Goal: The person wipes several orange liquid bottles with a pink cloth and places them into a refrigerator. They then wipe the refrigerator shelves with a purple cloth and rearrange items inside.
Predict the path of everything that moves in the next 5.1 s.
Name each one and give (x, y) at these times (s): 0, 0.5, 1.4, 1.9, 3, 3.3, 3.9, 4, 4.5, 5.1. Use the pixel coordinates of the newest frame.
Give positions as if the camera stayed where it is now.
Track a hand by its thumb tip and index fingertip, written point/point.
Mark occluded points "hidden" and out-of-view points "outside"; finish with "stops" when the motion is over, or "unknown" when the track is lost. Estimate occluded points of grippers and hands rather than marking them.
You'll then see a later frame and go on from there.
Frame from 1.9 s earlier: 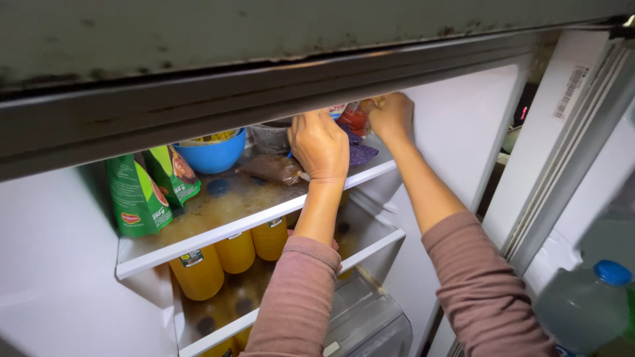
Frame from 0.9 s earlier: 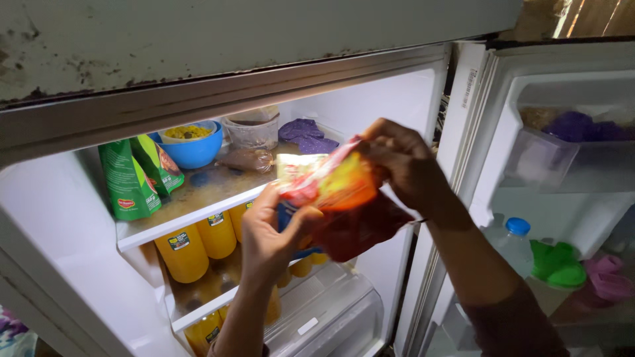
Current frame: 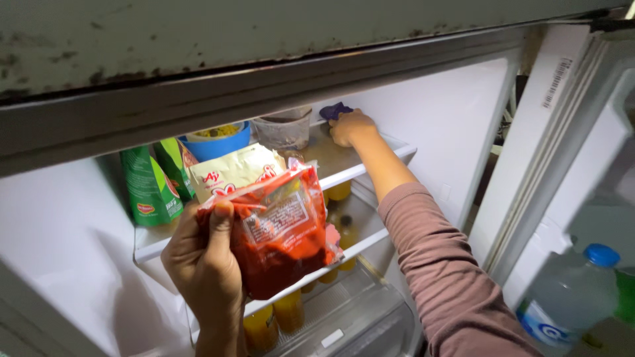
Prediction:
white and blue seasoning packet: (236, 177) (260, 165) (321, 154) (289, 160) (262, 172) (248, 176) (281, 151) (313, 131) (326, 130) (337, 129)
red sauce packet: (278, 233) (303, 225) (358, 207) (323, 208) (296, 217) (286, 216) (319, 200) (348, 182) (388, 117) (383, 93)
purple dotted cloth: (336, 113) (395, 141) (435, 177) hidden hidden (313, 123) (373, 121) (405, 138) (515, 169) (475, 204)
left hand: (224, 206)/(231, 209) (254, 192)/(259, 209) (321, 169)/(326, 183) (287, 180)/(291, 191) (259, 195)/(260, 205) (247, 197)/(248, 204) (279, 177)/(283, 182) (313, 152)/(313, 161) (352, 81)/(351, 77) (381, 112)/(366, 87)
right hand: (336, 133)/(335, 125) (388, 138)/(380, 131) (459, 146)/(439, 152) (357, 96)/(358, 80) (319, 74)/(320, 57) (322, 120)/(316, 110) (404, 150)/(401, 143) (433, 145)/(435, 144) (562, 136)/(550, 129) (508, 179)/(496, 176)

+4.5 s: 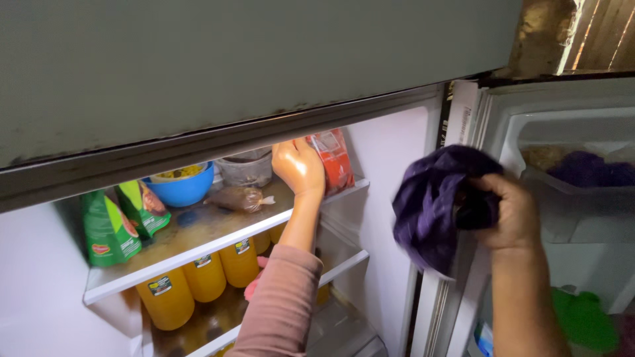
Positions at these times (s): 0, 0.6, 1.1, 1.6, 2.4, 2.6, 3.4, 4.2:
white and blue seasoning packet: (281, 175) (296, 173) (306, 160) (295, 158) stops
red sauce packet: (334, 162) (336, 139) (327, 147) (319, 155) stops
purple dotted cloth: (442, 206) (417, 241) (417, 248) (363, 186) (174, 225) (179, 224) stops
clear rectangular plastic container: hidden hidden hidden hidden (276, 162) (293, 171) (309, 176) (309, 176)
left hand: (298, 132)/(298, 129) (336, 156)/(320, 134) (334, 144)/(329, 125) (354, 184)/(328, 146) (152, 227)/(157, 209) (156, 227)/(160, 211) stops
right hand: (481, 175)/(471, 169) (448, 214)/(438, 212) (446, 222)/(435, 216) (380, 157)/(370, 148) (272, 145)/(272, 136) (294, 177)/(299, 168) (250, 166)/(250, 155) (251, 153)/(248, 147)

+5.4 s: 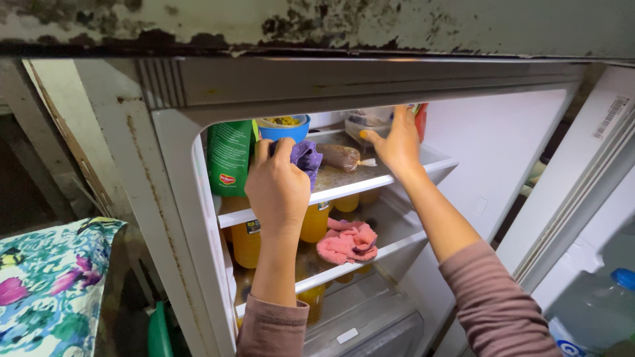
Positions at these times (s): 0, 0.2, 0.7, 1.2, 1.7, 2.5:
purple dotted cloth: (306, 162) (306, 162) (303, 162) (305, 164) (308, 179) (321, 190)
small tied bag of brown food: (339, 157) (339, 157) (339, 157) (331, 135) (337, 136) (349, 138)
left hand: (285, 163)/(291, 145) (284, 163)/(290, 145) (280, 163)/(288, 145) (285, 166)/(291, 146) (304, 153)/(289, 131) (283, 240)/(284, 219)
right hand: (367, 134)/(398, 94) (357, 128)/(382, 95) (371, 128)/(396, 95) (338, 141)/(343, 123) (305, 159)/(303, 133) (323, 191)/(324, 182)

